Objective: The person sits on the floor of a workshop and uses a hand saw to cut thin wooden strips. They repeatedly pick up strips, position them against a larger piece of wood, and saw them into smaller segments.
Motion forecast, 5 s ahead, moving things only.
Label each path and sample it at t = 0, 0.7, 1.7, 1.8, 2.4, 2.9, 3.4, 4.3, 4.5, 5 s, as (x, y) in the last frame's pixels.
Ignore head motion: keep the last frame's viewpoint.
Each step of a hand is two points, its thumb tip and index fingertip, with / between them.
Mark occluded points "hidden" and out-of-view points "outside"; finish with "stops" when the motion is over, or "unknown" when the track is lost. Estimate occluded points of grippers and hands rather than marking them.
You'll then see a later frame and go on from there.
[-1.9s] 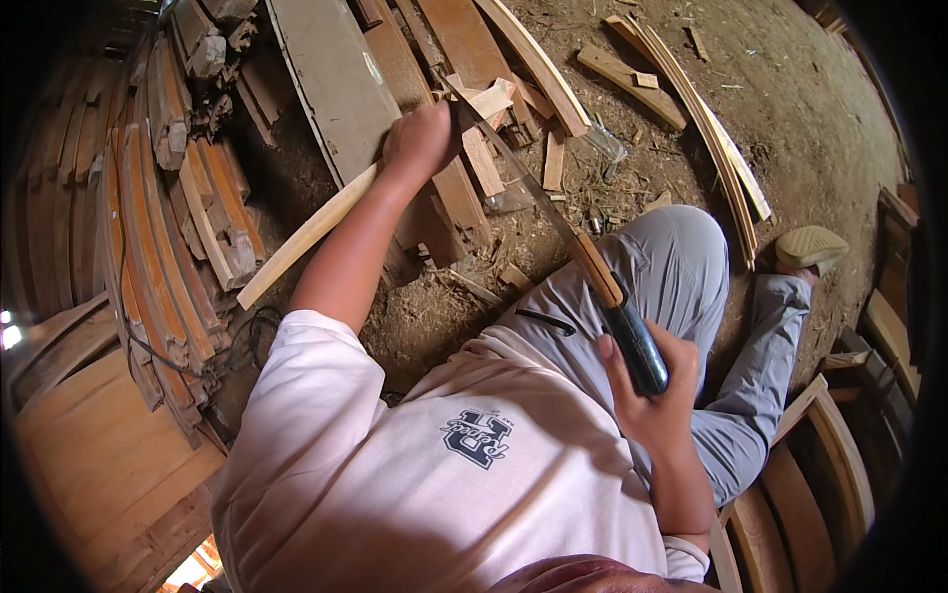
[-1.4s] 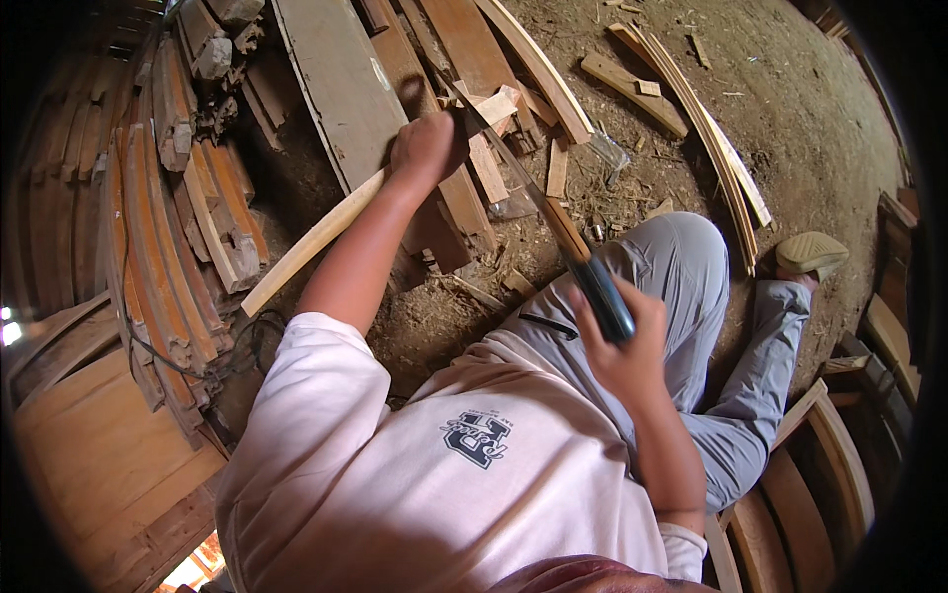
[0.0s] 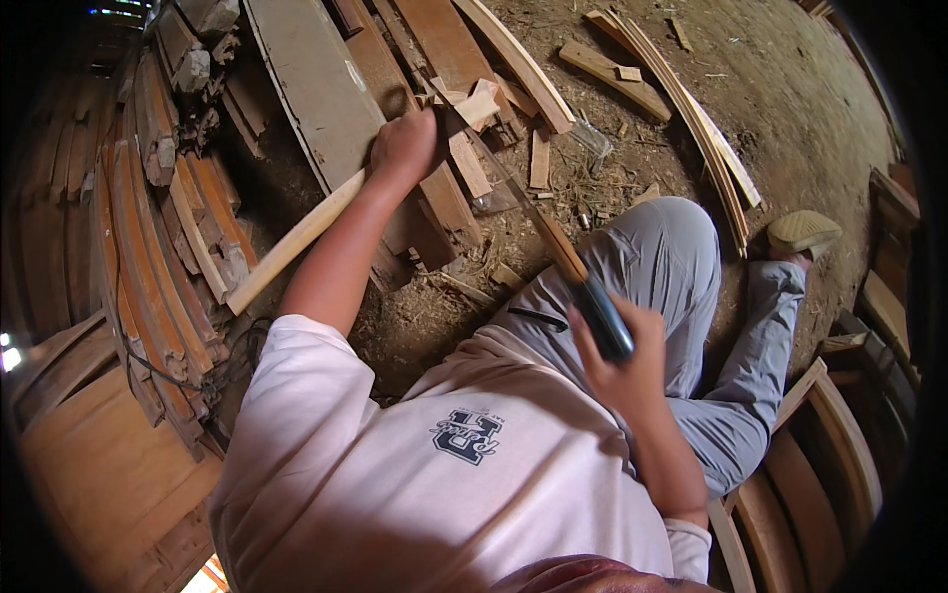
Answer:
hand saw with black grip: (533, 213) (499, 156) (533, 213) (515, 187) (549, 196) (571, 206) (577, 209) (586, 208) (596, 224) (594, 212)
pale thin wooden strip: (344, 194) (348, 198) (345, 201) (347, 200) (339, 212) (485, 75) (566, 23) (715, 150) (720, 163) (720, 163)
orange-brown thin wooden strip: hidden hidden hidden hidden hidden hidden hidden hidden (693, 122) (717, 128)
left hand: (427, 129)/(425, 132) (431, 133)/(425, 140) (428, 126)/(428, 129) (430, 125)/(428, 129) (435, 105)/(424, 119) (643, 109)/(597, 76) (629, 148)/(621, 122) (672, 138)/(678, 129) (707, 158)/(717, 161) (722, 151)/(743, 164)
right hand: (567, 310)/(577, 315) (538, 248)/(550, 255) (564, 310)/(574, 313) (557, 287)/(567, 290) (590, 257)/(588, 279) (621, 237)/(612, 260) (621, 234)/(613, 260) (607, 229)/(595, 251) stops

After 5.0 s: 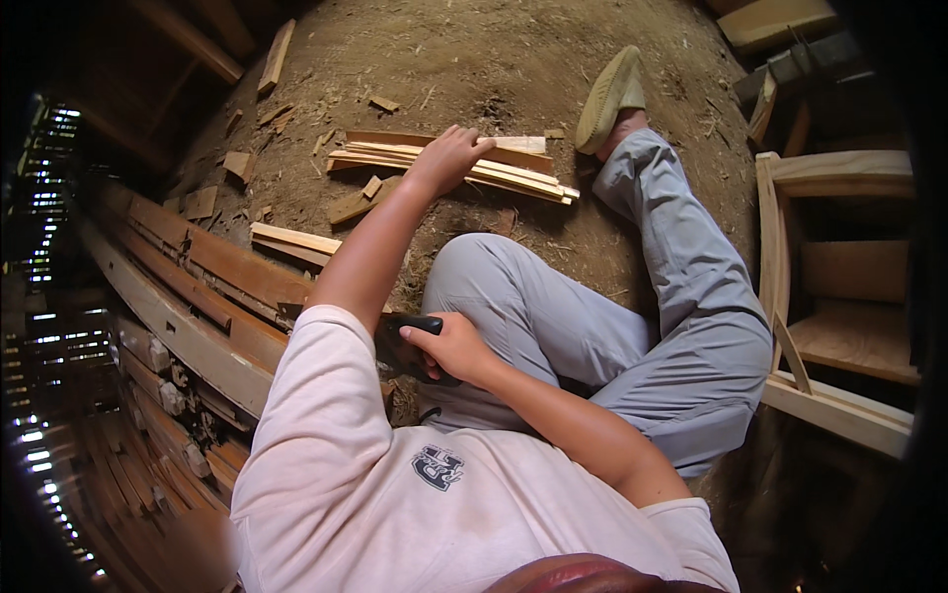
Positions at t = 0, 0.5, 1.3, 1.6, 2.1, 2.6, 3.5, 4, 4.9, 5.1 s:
hand saw with black grip: (388, 335) (386, 341) (370, 338) (372, 336) (366, 332) (340, 361) (329, 403) (341, 399) (340, 387) (320, 379)
orange-brown thin wooden strip: (447, 145) (262, 330) (312, 437) (315, 430) (311, 441) (308, 442) (311, 434) (313, 433) (309, 431) (305, 433)
left hand: (470, 153)/(494, 137) (275, 306)/(253, 264) (296, 384)/(280, 374) (296, 354)/(291, 349) (308, 358)/(309, 354) (302, 358)/(308, 361) stops
right hand: (404, 331)/(419, 348) (418, 322)/(430, 334) (425, 321)/(444, 334) (430, 322)/(446, 333) (431, 326)/(444, 335) (399, 399)/(426, 393) (379, 439)/(411, 439) (398, 449)/(423, 449) (395, 425)/(417, 423) (375, 417)/(392, 408)

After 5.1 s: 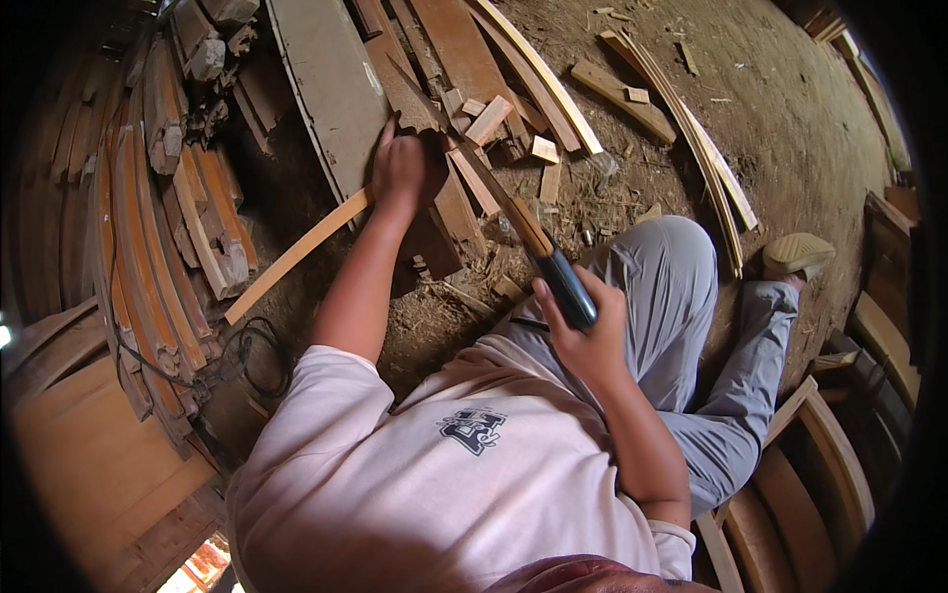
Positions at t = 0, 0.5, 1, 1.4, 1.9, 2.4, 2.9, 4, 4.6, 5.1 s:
hand saw with black grip: (501, 196) (501, 198) (517, 224) (542, 261) (535, 242) (498, 189) (488, 175) (491, 174) (531, 250) (503, 196)
left hand: (427, 147)/(426, 155) (428, 146)/(429, 156) (432, 147)/(429, 155) (420, 150)/(423, 158) (422, 145)/(424, 156) (432, 148)/(437, 156) (435, 148)/(445, 146) (438, 153)/(439, 156) stops
right hand: (538, 293)/(559, 299) (544, 293)/(565, 309) (558, 322)/(575, 333) (587, 364)/(608, 376) (581, 342)/(600, 355) (535, 278)/(552, 289) (531, 275)/(545, 281) (519, 263)/(538, 281) (558, 350)/(586, 369) (532, 291)/(549, 303)

